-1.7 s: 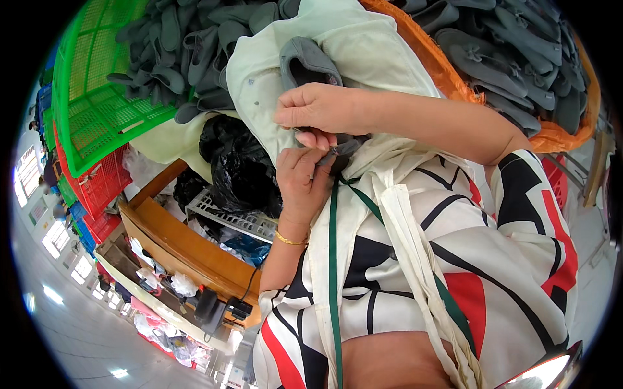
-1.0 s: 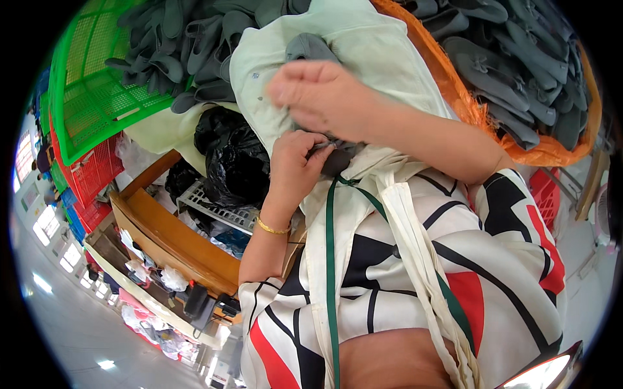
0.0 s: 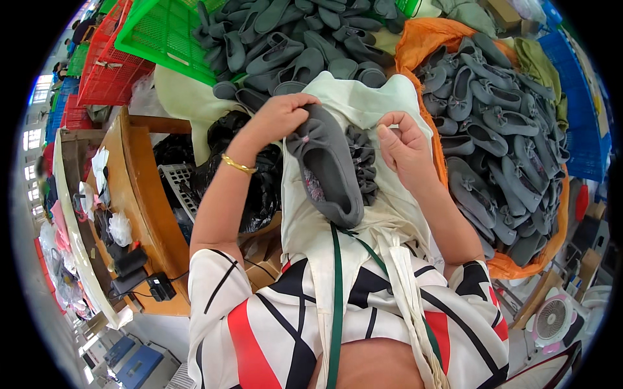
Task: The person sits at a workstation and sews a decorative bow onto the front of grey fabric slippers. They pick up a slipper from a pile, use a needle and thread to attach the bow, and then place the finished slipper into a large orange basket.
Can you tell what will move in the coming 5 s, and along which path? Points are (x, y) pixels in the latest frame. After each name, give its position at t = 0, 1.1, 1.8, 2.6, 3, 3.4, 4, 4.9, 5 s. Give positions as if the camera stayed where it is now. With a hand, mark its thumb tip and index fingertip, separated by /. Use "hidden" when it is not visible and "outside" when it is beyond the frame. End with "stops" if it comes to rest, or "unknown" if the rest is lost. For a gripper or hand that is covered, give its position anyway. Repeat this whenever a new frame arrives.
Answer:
sewing needle with thread: (392, 126) (358, 160) (343, 169) (320, 145) (320, 145) (319, 142) (319, 141) hidden hidden
left hand: (300, 111)/(309, 103) (313, 120)/(299, 133) (314, 131)/(309, 137) (311, 131)/(309, 137) (310, 133)/(310, 140) stops
right hand: (382, 129)/(378, 134) (357, 168)/(370, 175) (348, 176)/(345, 161) (330, 152)/(329, 153) (325, 153)/(329, 149) (330, 148)/(331, 144) (330, 144)/(330, 144) (324, 129)/(326, 128) (321, 127)/(321, 127)

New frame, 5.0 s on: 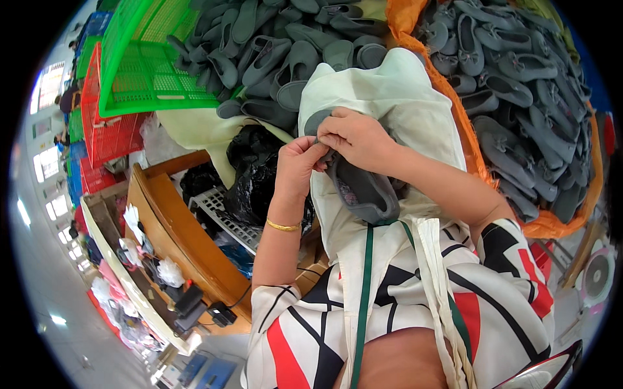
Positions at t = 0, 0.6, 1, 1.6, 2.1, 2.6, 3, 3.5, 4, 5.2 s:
grey slipper with bow: (356, 177) (353, 167) (353, 167) (356, 180) (385, 194) (384, 197) (380, 195) stops
sewing needle with thread: hidden (379, 75) (363, 96) (331, 140) (438, 150) (419, 150) (405, 150) (389, 151) (399, 150) hidden
left hand: (325, 141)/(327, 144) (321, 142)/(318, 136) (335, 155)/(324, 137) (331, 134)/(329, 129) (385, 162)/(393, 143) (389, 174)/(382, 173) (380, 166)/(378, 166) (378, 167)/(378, 167) (384, 161)/(369, 165) (379, 161)/(378, 163)
right hand: (329, 135)/(329, 134) (370, 79)/(367, 84) (361, 105)/(357, 99) (334, 128)/(334, 130) (437, 158)/(435, 145) (414, 177)/(414, 174) (403, 163)/(402, 161) (395, 159)/(395, 157) (408, 151)/(411, 148) (394, 163)/(393, 160)

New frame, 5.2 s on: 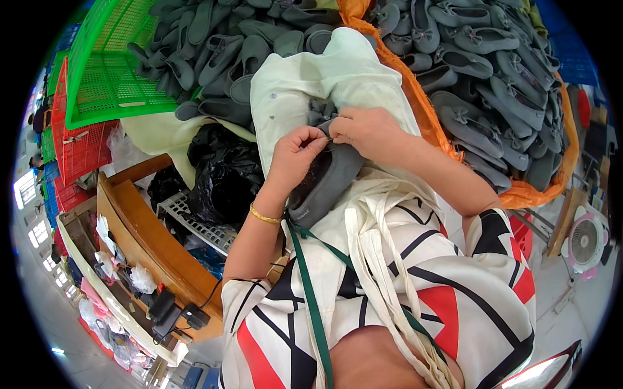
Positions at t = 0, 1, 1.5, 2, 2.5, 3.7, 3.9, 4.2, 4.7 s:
grey slipper with bow: (328, 175) (338, 175) (330, 171) (319, 173) (332, 141) (335, 166) stops
thread snips on green ribbon: (291, 214) (291, 214) (291, 214) (291, 214) hidden (352, 125) (351, 125) (351, 125) (364, 139)
left hand: (326, 139)/(326, 141) (344, 150)/(333, 151) (334, 136)/(325, 126) (324, 122)/(312, 108) (323, 115)/(311, 103) (324, 125)/(311, 122) stops
right hand: (341, 139)/(340, 136) (343, 120)/(344, 116) (351, 101)/(352, 102) (341, 153)/(348, 146) (314, 236)/(311, 231) (350, 133)/(368, 123) (349, 131)/(364, 122) (346, 132)/(361, 123) (362, 147)/(375, 131)

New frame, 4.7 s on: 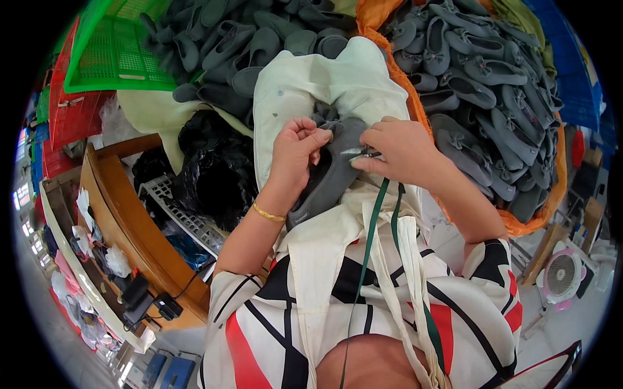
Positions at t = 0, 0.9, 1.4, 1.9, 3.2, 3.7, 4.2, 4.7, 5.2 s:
grey slipper with bow: (329, 170) (335, 138) (318, 156) (336, 158) (347, 132) (344, 128) (352, 130) (355, 131) (348, 135)
thread snips on green ribbon: (364, 152) (362, 189) (362, 189) (362, 189) (362, 189) (356, 175) (397, 156) (392, 153) (384, 156)
left hand: (326, 132)/(313, 125) (326, 172)/(329, 159) (319, 173)/(324, 154) (334, 164)/(342, 157) (350, 123)/(347, 126) (352, 114)/(349, 125) (352, 139)/(356, 139) (353, 143)/(356, 143) (358, 148)/(358, 150)
right hand: (360, 159)/(375, 146) (359, 123)/(365, 130) (357, 154)/(366, 152) (371, 170)/(376, 168) (385, 128)/(394, 123) (362, 185)/(363, 175) (387, 157)/(387, 164) (383, 157)/(385, 163) (376, 162)/(386, 169)

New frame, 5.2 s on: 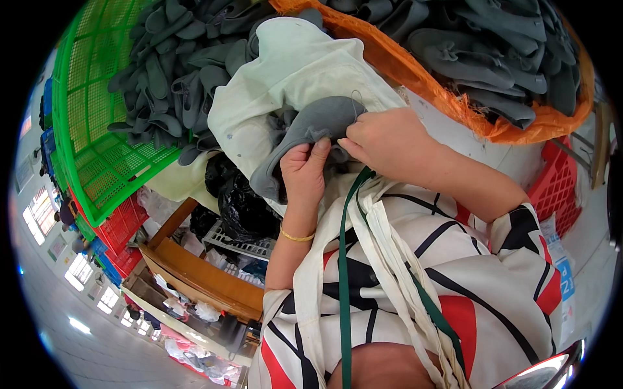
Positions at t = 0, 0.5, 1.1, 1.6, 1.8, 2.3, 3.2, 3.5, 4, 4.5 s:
thread snips on green ribbon: (341, 143) (345, 142) (339, 145) (339, 149) (335, 144) (340, 143) (349, 144) (365, 145) (386, 145) (386, 145)
sewing needle with thread: (353, 107) (353, 107) (353, 107) (353, 107) (353, 107) (353, 107) (353, 107) (370, 108) (367, 111) (376, 68)
left hand: (324, 140)/(328, 139) (309, 138)/(315, 137) (305, 145)/(308, 137) (316, 144)/(320, 137) (315, 139)/(321, 135) (311, 140)/(318, 136) (306, 137)/(316, 143) (315, 144)/(322, 141) (339, 146)/(331, 139) (329, 149)/(327, 134)
right hand: (348, 145)/(366, 143) (353, 144)/(365, 147) (350, 147)/(359, 149) (347, 150)/(363, 153) (343, 143)/(358, 148) (350, 144)/(364, 146) (359, 150)/(373, 152) (375, 144)/(373, 132) (379, 116)/(380, 111) (377, 79)/(367, 78)

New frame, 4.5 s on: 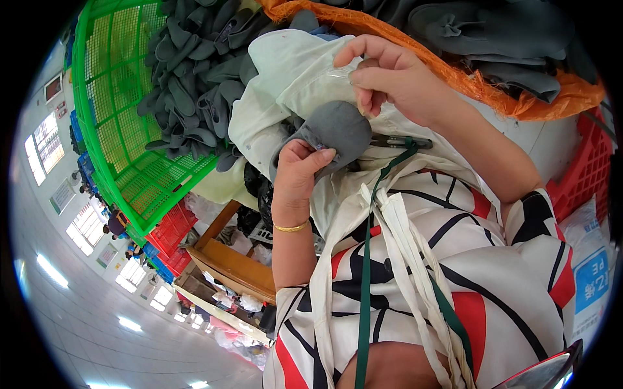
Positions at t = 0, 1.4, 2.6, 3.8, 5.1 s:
sewing needle with thread: (343, 73) hidden hidden (321, 182) (336, 189)
small grey fabric bow: hidden hidden (297, 170) (329, 185) (347, 192)
left hand: (331, 153)/(329, 138) (309, 147)/(308, 144) (303, 175)/(304, 163) (329, 190)/(315, 183) (342, 200)/(331, 192)

